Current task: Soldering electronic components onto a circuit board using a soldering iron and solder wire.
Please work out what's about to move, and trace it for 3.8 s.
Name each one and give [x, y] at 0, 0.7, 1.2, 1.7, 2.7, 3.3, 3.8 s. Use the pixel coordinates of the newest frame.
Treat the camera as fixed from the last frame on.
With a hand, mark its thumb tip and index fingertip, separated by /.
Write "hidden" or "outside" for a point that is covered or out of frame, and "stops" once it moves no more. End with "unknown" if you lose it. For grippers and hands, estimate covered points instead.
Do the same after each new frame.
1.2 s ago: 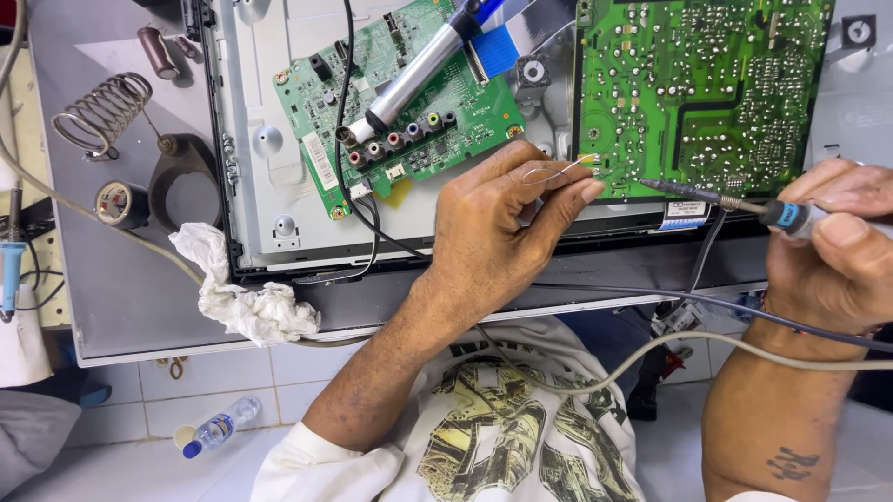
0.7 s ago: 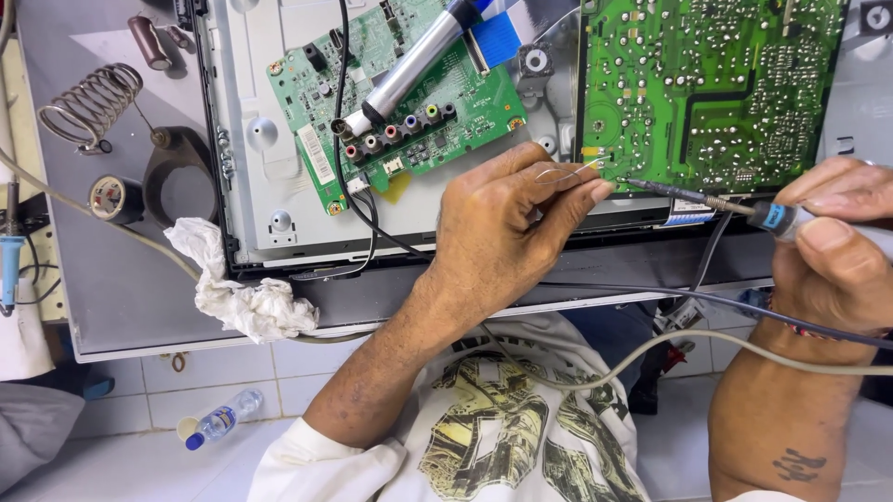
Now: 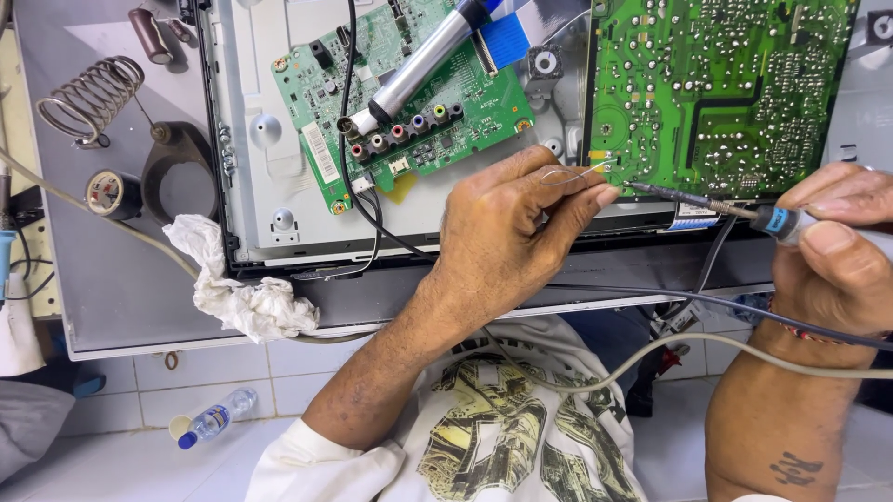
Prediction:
right hand: [810, 237]/[823, 216] [818, 236]/[829, 214] [816, 234]/[827, 216] [812, 232]/[829, 214] [809, 232]/[826, 213] [820, 232]/[844, 210] [821, 234]/[840, 216]

